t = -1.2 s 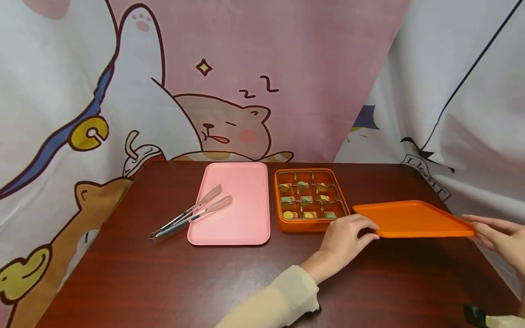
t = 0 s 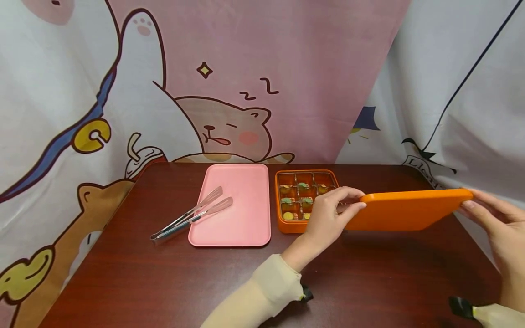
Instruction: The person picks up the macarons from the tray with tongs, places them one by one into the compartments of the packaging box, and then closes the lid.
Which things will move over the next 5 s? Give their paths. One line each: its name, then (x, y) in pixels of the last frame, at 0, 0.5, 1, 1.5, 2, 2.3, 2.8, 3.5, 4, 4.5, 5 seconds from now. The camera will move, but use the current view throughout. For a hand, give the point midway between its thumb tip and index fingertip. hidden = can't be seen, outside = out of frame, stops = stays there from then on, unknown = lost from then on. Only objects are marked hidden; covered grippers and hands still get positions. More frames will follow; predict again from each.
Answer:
orange square box lid: (406, 209) (373, 203) (333, 193) (320, 181) (312, 187) (313, 191) (311, 195) stops
left hand: (372, 202) (340, 179) (301, 166) (290, 177) (285, 187) (286, 190) (286, 195) (285, 189) (286, 176) stops
right hand: (473, 196) (425, 195) (375, 200) (363, 184) (351, 184) (349, 189) (348, 196) (345, 190) (338, 179) stops

